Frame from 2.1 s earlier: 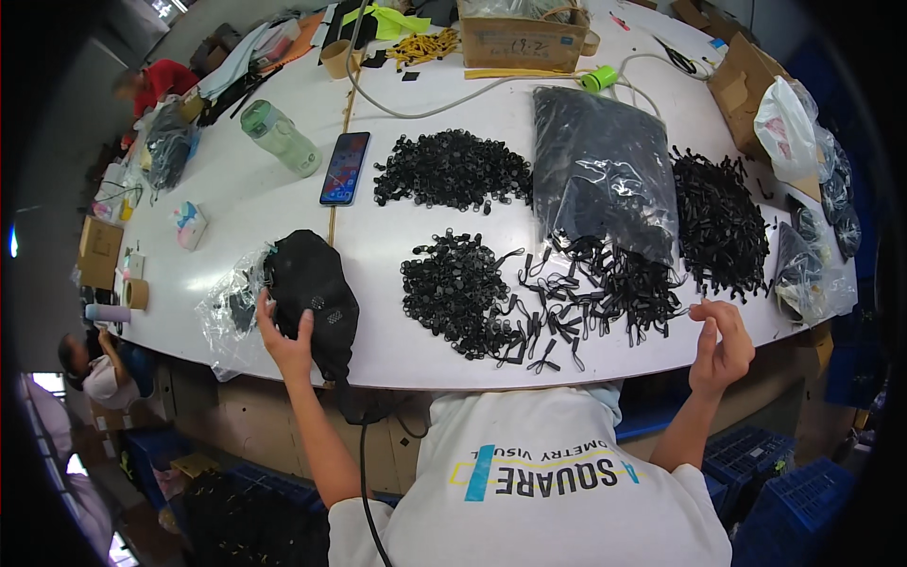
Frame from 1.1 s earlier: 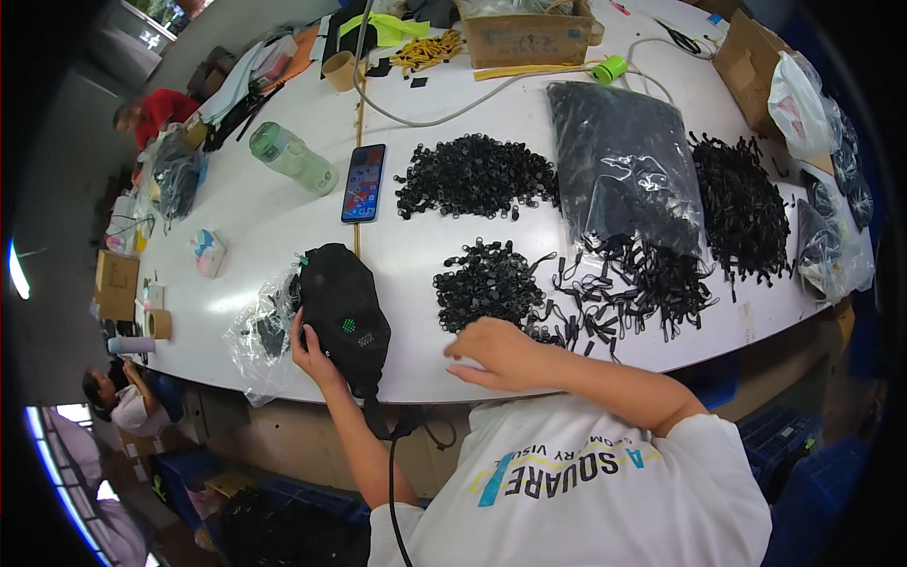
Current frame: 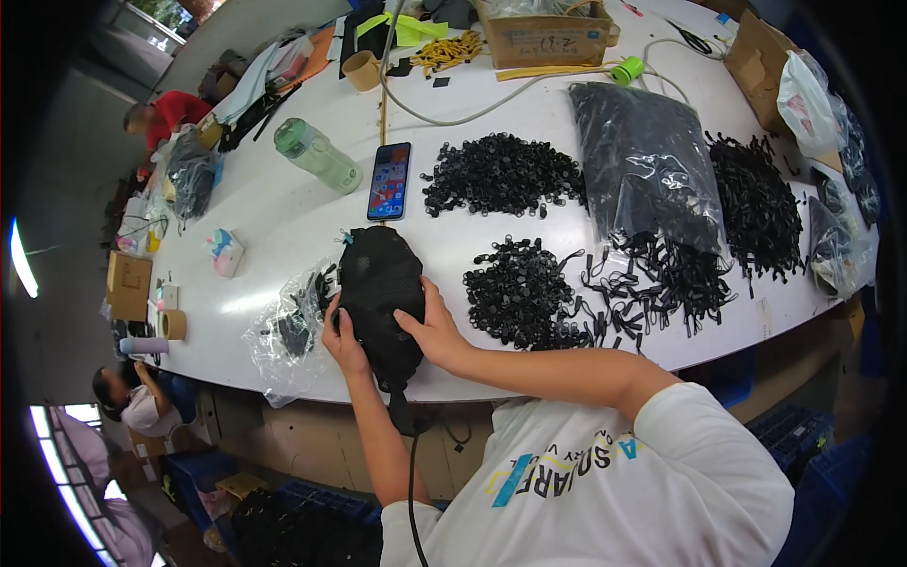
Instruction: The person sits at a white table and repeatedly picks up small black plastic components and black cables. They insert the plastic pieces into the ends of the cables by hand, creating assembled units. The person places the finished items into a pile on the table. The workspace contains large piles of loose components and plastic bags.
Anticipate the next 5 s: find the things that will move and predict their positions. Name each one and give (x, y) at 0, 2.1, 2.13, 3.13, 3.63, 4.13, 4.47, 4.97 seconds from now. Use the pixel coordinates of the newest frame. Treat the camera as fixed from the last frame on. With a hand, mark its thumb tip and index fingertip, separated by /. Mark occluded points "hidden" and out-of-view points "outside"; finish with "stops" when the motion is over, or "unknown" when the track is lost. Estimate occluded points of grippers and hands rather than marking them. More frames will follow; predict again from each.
black waist bag: (381, 299) (418, 304) stops
black looped pull cord: hidden hidden hidden (673, 291) (685, 293) (655, 274) (634, 285) (619, 313)
small black zipper slider: hidden hidden hidden hidden (515, 362) (511, 365) (501, 366) (538, 343)
left hand: (340, 308)/(341, 293) (414, 459)/(417, 465) (450, 462)/(447, 471) (538, 370)/(511, 353) (527, 369)/(511, 358) (514, 368)/(506, 364) (505, 373)/(497, 364) (538, 343)/(532, 341)
right hand: (397, 312)/(422, 276) (672, 326)/(684, 292) (669, 330)/(682, 292) (666, 284)/(674, 294) (687, 269)/(695, 289) (659, 277)/(652, 269) (646, 289)/(638, 283) (622, 318)/(627, 315)

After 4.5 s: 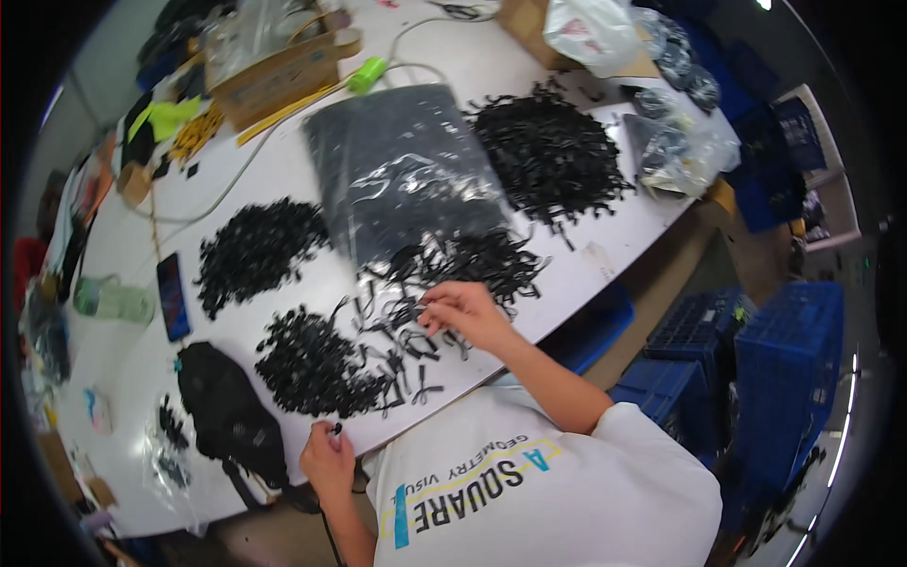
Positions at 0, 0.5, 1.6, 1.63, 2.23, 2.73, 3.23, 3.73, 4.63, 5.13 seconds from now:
black looped pull cord: (417, 306) (406, 344) (388, 390) (390, 394) (419, 413) (401, 384) (400, 393) (399, 401) (405, 393) (406, 382)
small black zipper slider: (336, 430) (346, 404) (380, 393) (382, 398) (408, 416) (394, 387) (383, 395) (389, 399) (397, 392) (394, 391)
left hand: (343, 434)/(331, 430) (345, 404)/(338, 404) (375, 403)/(375, 396) (378, 408)/(380, 401) (405, 428)/(413, 420) (384, 378)/(395, 395) (380, 387)/(382, 379) (383, 403)/(386, 393) (392, 397)/(392, 384) (398, 389)/(398, 375)
right hand: (431, 304)/(421, 301) (411, 349)/(417, 342) (399, 396)/(394, 390) (403, 400)/(396, 395) (422, 424)/(428, 426) (400, 397)/(407, 385) (399, 406)/(404, 395) (396, 408)/(409, 401) (407, 401)/(418, 394) (409, 390)/(422, 383)

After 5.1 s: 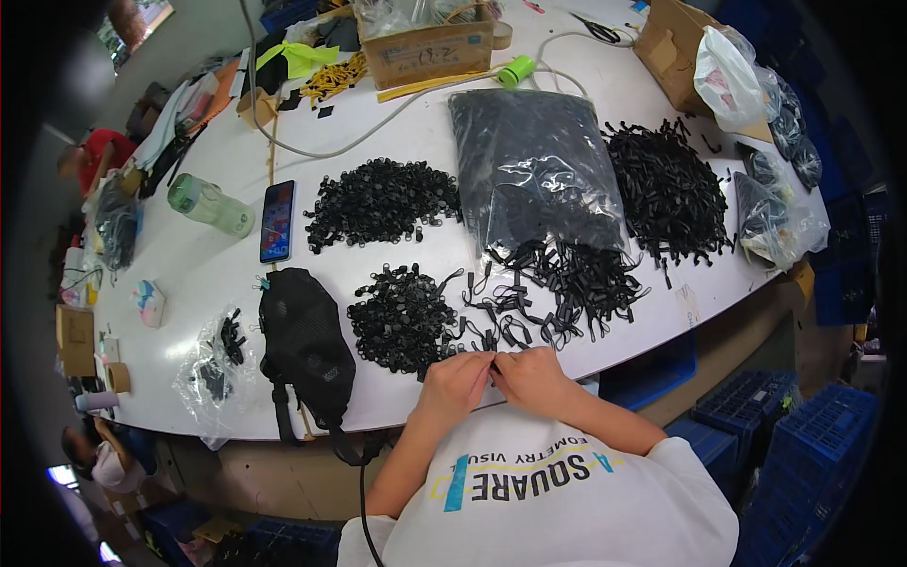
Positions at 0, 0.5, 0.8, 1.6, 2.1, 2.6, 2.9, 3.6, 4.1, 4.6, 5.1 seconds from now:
black looped pull cord: (493, 364) (486, 369) (494, 381) (484, 391) (477, 392) (533, 364) hidden hidden hidden hidden hidden
small black zipper slider: (480, 369) (478, 367) (488, 380) (480, 392) (460, 392) hidden hidden hidden hidden hidden hidden
bunch of black pull cords: hidden hidden hidden hidden hidden hidden hidden (504, 322) (555, 306) (535, 352) (501, 358)
left hand: (484, 369)/(490, 354) (476, 373)/(476, 365) (496, 405)/(489, 389) (481, 387)/(475, 386) (462, 396)/(449, 401) (431, 392)/(423, 392) (417, 394)/(409, 396) (428, 385)/(419, 388) (449, 351)/(434, 343) (442, 354)/(432, 348) (439, 349)/(438, 345)
right hand: (493, 373)/(506, 370) (489, 378)/(502, 375) (491, 391)/(505, 385) (488, 397)/(502, 393) (493, 399)/(507, 391) (535, 370)/(541, 357) (584, 301)/(608, 258) (507, 321)/(510, 314) (548, 277)/(530, 288) (511, 338)/(488, 340) (483, 355)/(479, 342)

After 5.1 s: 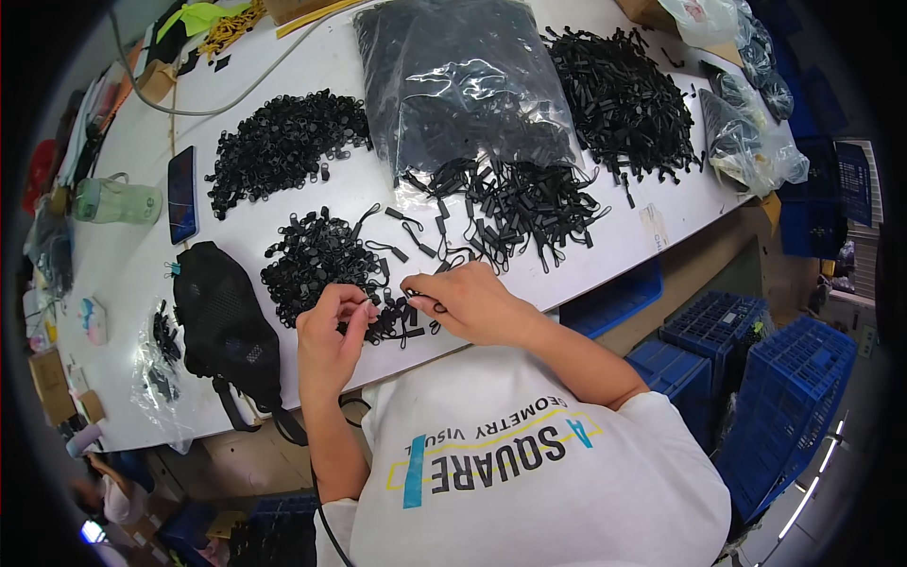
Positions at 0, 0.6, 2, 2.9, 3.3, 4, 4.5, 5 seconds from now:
bunch of black pull cords: (437, 305) (426, 327) hidden hidden (411, 339) (412, 330) (417, 330) (424, 341)
small black zipper slider: (368, 302) (380, 307) (394, 320) (374, 337) (387, 322) (398, 315) (393, 320) (384, 336)
left hand: (363, 304)/(360, 301) (379, 311)/(371, 313) (389, 321)/(385, 328) (360, 324)/(369, 332) (382, 322)/(384, 312) (393, 333)/(393, 310) (391, 325)/(390, 319) (384, 331)/(373, 339)
right hand: (415, 304)/(409, 289) (407, 320)/(408, 305) (423, 335)/(417, 320) (408, 356)/(413, 345) (403, 348)/(412, 334) (415, 334)/(420, 321) (422, 333)/(426, 322) (402, 354)/(420, 350)

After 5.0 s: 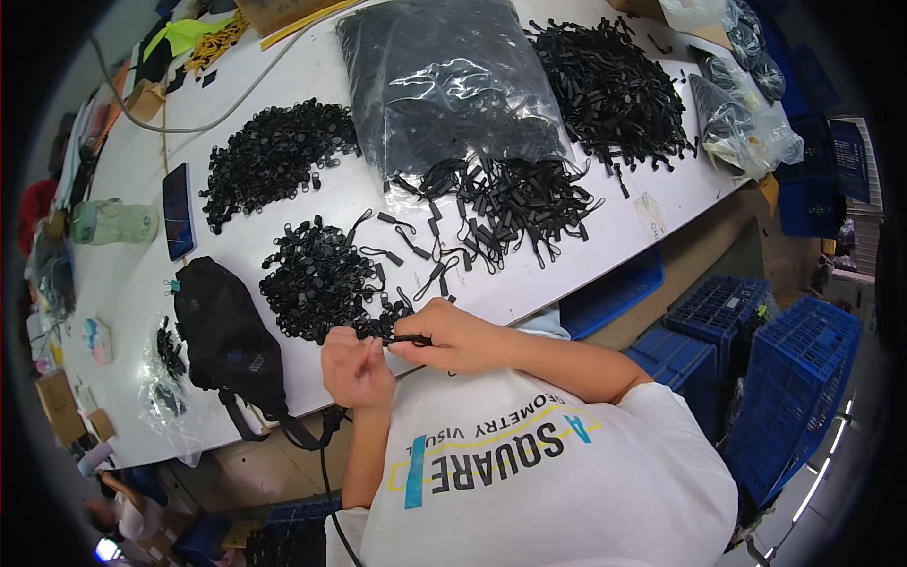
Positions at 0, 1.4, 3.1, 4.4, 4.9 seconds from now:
bunch of black pull cords: (422, 343) (501, 274) (408, 334) hidden (414, 337)
left hand: (382, 335)/(372, 344) (403, 317)/(389, 309) (383, 319)/(379, 316) (390, 325)/(399, 335) (391, 319)/(390, 312)
right hand: (401, 357)/(420, 352) (494, 222)/(484, 251) (411, 329)/(406, 309) (421, 342)/(427, 332) (407, 347)/(422, 335)

